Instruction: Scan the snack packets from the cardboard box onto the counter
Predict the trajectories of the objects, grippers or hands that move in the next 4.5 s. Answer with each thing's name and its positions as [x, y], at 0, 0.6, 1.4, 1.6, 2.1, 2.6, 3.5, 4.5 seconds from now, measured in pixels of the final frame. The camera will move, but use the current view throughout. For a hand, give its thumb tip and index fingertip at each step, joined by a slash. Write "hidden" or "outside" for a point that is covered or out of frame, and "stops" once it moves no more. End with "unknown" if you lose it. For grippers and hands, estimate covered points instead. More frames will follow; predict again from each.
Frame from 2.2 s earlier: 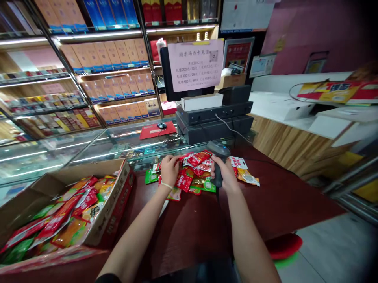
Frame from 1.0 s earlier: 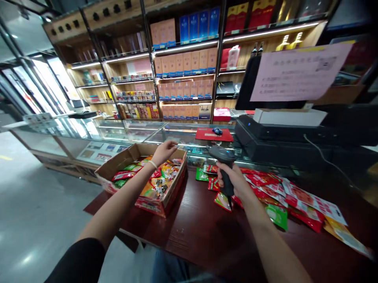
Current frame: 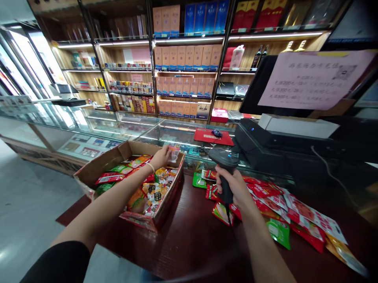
black barcode scanner: [225, 167] [216, 173] [257, 170] [295, 173] [290, 171] [216, 171] [211, 172] [204, 177]
small pink and white snack packet: [173, 154] [178, 153] [202, 164] [222, 171] [239, 191] stops
left hand: [172, 151]/[171, 153] [177, 157]/[175, 155] [202, 166]/[199, 163] [223, 174]/[222, 171] [217, 163]/[214, 160] [171, 164]/[169, 162] [169, 161]/[172, 163] [171, 158]/[172, 153]
right hand: [216, 167]/[217, 172] [209, 178]/[213, 172] [247, 171]/[253, 173] [284, 173]/[284, 178] [280, 171]/[277, 175] [209, 175]/[211, 180] [203, 175]/[208, 180] [197, 182]/[204, 187]

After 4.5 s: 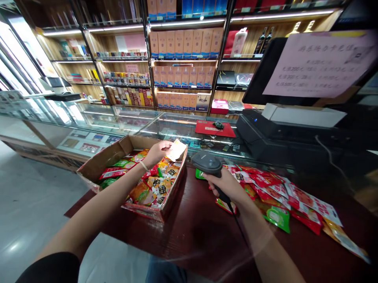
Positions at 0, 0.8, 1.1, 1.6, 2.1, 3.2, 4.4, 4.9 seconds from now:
black barcode scanner: [210, 169] [331, 169] [359, 177] [349, 170] [268, 160] [211, 170] [275, 189] [311, 225]
small pink and white snack packet: [176, 150] [231, 164] [249, 177] [256, 220] stops
small orange and white snack packet: hidden hidden hidden hidden hidden [163, 171] [213, 175] [238, 187]
left hand: [175, 151]/[175, 146] [235, 166]/[231, 162] [256, 180]/[258, 180] [245, 164]/[244, 163] [180, 149]/[178, 147] [166, 176]/[162, 174] [217, 173]/[216, 173] [240, 187]/[236, 182]
right hand: [203, 174]/[210, 179] [317, 168]/[315, 173] [346, 174]/[341, 184] [336, 168]/[326, 169] [256, 162]/[256, 166] [203, 174]/[205, 177] [264, 192]/[263, 198] [300, 232]/[299, 224]

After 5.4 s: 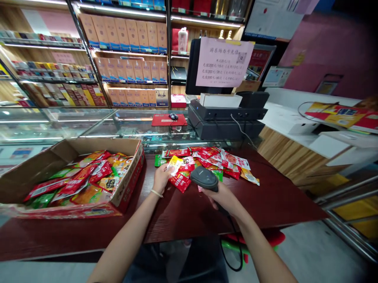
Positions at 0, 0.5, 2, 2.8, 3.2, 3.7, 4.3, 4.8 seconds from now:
black barcode scanner: [206, 181] [207, 177] [150, 150] [180, 137] [184, 138] [184, 140] [177, 145] [210, 132]
small yellow and white snack packet: hidden hidden [120, 170] [146, 145] [154, 150] [155, 141] [153, 141] [176, 150]
left hand: [175, 167]/[174, 165] [171, 166]/[172, 161] [112, 178]/[109, 177] [144, 128]/[148, 134] [158, 138]/[161, 142] [153, 140]/[153, 138] [151, 138]/[150, 138] [176, 147]/[174, 146]
right hand: [201, 189]/[203, 188] [201, 183]/[207, 186] [142, 155]/[150, 158] [173, 140]/[177, 144] [178, 141]/[182, 146] [178, 145]/[182, 146] [174, 152]/[176, 148] [204, 134]/[208, 137]

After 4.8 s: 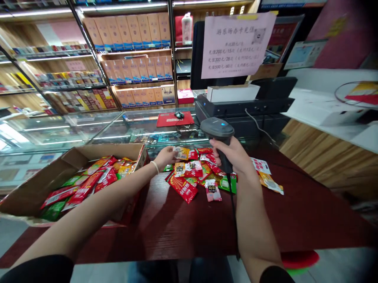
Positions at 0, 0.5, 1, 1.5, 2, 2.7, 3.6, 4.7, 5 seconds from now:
black barcode scanner: [219, 137] [220, 136] [185, 149] [159, 162] [163, 158] [165, 162] [267, 135] [182, 148] [140, 158]
small yellow and white snack packet: [182, 153] [191, 159] stops
small yellow and white snack packet: hidden hidden hidden [139, 169] [131, 165] [136, 146] [205, 157] [206, 162] [206, 163]
left hand: [181, 152]/[178, 151] [187, 156]/[186, 152] [133, 148]/[133, 147] [135, 181]/[138, 170] [130, 161]/[127, 163] [134, 145]/[132, 147] [205, 153]/[202, 154] [115, 159]/[118, 154] [83, 172]/[84, 169]
right hand: [211, 141]/[216, 143] [211, 141]/[216, 142] [175, 154]/[182, 158] [151, 168]/[161, 174] [156, 165]/[164, 170] [161, 172]/[166, 163] [258, 137]/[258, 143] [171, 154]/[177, 156] [129, 165]/[139, 167]

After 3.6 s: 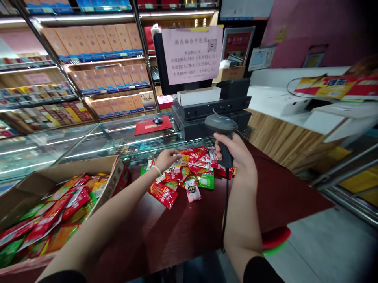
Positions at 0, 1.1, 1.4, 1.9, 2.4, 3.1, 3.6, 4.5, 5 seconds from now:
black barcode scanner: [223, 132] [144, 155] [101, 172] [84, 181] [121, 174] [193, 172] [238, 171] [218, 168] [129, 175]
long red snack packet: hidden hidden [37, 220] [57, 207] [59, 190] [145, 174] [185, 165] [202, 163] [202, 163]
left hand: [181, 156]/[179, 156] [80, 178]/[85, 171] [41, 199]/[44, 195] [62, 223]/[72, 199] [59, 186]/[71, 179] [142, 172]/[143, 169] [184, 164]/[184, 164] [169, 153]/[171, 150] [66, 180]/[73, 174]
right hand: [215, 135]/[218, 140] [133, 163]/[143, 164] [88, 182]/[103, 183] [67, 193]/[85, 189] [109, 183]/[122, 183] unknown

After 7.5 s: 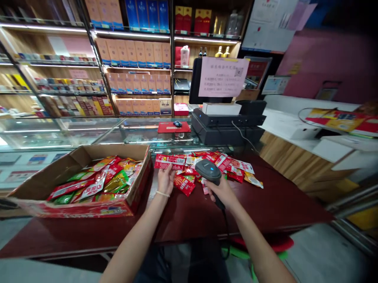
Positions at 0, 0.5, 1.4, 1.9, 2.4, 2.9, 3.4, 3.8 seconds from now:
black barcode scanner: [210, 174] [208, 180] [199, 172] [148, 161] [144, 153] [154, 147] [169, 143] [177, 141]
long red snack packet: [170, 162] [170, 167] [180, 172] stops
red-edged orange snack packet: hidden hidden hidden [97, 164] [107, 162] [106, 150] [131, 138] [147, 140]
left hand: [173, 165]/[169, 164] [172, 168]/[168, 167] [166, 163]/[167, 155] [93, 160]/[94, 155] [108, 169]/[106, 162] [104, 154]/[103, 155] [129, 142]/[131, 142] [144, 144]/[142, 142]
right hand: [204, 180]/[207, 177] [203, 186]/[208, 188] [192, 177]/[197, 182] [141, 166]/[150, 169] [138, 157]/[144, 159] [147, 151]/[154, 154] [162, 146]/[167, 147] [172, 145]/[177, 147]

